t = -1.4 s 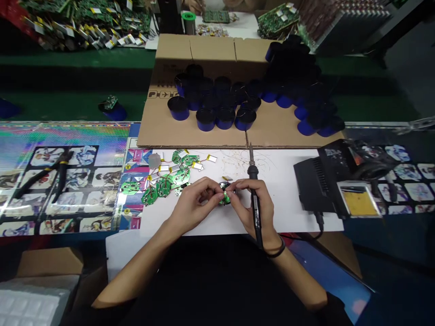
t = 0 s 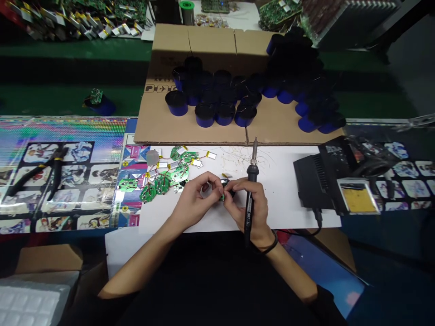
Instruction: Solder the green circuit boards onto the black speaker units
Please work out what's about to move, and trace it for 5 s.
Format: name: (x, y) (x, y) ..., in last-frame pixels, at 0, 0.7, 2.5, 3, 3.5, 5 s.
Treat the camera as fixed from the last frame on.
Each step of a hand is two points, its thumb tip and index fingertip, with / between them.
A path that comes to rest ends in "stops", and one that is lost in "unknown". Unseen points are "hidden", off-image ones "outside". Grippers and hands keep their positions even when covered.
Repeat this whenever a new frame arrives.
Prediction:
black soldering iron: (250, 195) (253, 194) (257, 204) (298, 202) hidden (299, 207)
left hand: (223, 188)/(221, 191) (226, 194)/(223, 191) (219, 197)/(221, 199) stops
right hand: (226, 194)/(232, 189) (230, 194)/(233, 189) (238, 208)/(236, 197) (282, 195)/(287, 190) unknown

